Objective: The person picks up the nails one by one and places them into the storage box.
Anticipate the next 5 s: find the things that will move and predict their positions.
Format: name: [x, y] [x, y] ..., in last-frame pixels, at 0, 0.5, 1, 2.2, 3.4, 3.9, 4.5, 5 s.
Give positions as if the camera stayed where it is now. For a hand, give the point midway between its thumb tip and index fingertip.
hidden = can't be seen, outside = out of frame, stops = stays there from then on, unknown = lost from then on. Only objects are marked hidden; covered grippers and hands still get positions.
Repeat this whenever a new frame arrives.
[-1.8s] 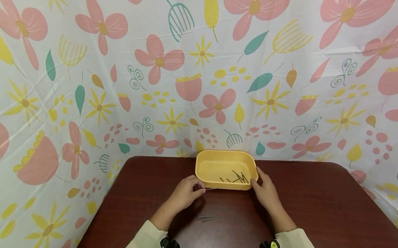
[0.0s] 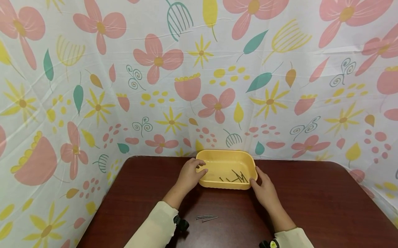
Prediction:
left hand: [213, 168] [213, 164] [213, 165] [214, 198] [209, 219] stops

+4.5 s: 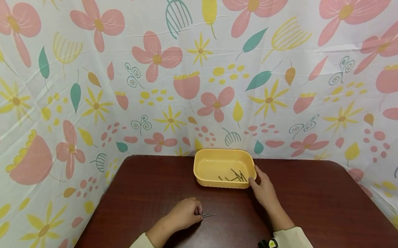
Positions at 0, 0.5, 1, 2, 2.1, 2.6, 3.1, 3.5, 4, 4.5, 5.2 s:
thin metal nail: [206, 214] [206, 216] [205, 213] [205, 191] [205, 188] [206, 177] [205, 170] [205, 167] [206, 166] [206, 164] [214, 176]
left hand: [207, 218] [208, 219] [207, 215] [207, 194] [207, 191] [209, 182] [209, 175] [209, 172] [210, 170] [210, 169] [210, 165]

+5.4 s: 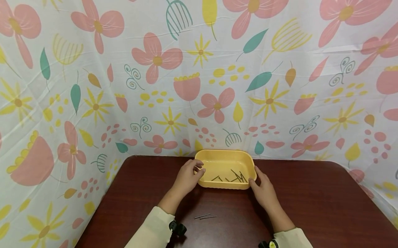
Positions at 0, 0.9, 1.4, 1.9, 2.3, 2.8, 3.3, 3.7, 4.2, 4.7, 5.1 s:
left hand: [211, 167] [212, 171] [212, 178] [212, 189] [213, 202] [214, 209] [213, 213] [212, 215] stops

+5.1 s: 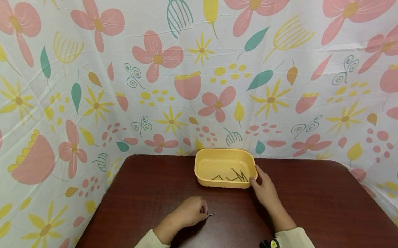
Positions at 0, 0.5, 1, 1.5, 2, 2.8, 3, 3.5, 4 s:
thin metal nail: [208, 215] [207, 212] [205, 202] [207, 191] [208, 182] [210, 170] [209, 167] [207, 163] [208, 162]
left hand: [212, 217] [211, 214] [210, 204] [212, 194] [215, 185] [218, 173] [217, 169] [215, 163] [215, 163]

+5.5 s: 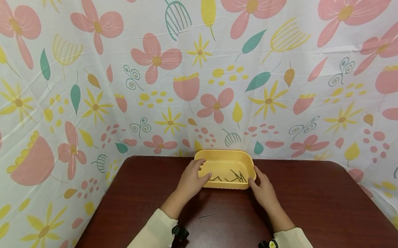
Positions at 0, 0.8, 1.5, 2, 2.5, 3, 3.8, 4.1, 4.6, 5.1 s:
left hand: [215, 167] [217, 186] [215, 207] [212, 216] [211, 215] [210, 216] [210, 218] [209, 218] [210, 218] [210, 212]

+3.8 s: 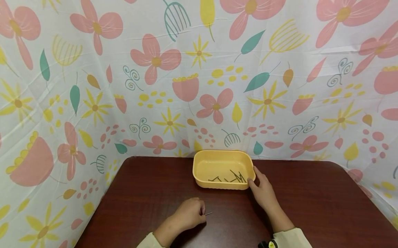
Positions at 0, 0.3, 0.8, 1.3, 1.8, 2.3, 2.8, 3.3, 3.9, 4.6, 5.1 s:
thin metal nail: [207, 214] [207, 214] [208, 215] [207, 208] [206, 197] [207, 187] [208, 177] [209, 171] [208, 167] [207, 166] [216, 175]
left hand: [209, 218] [209, 218] [210, 218] [210, 213] [209, 204] [211, 193] [212, 182] [214, 175] [212, 171] [212, 170] [213, 167]

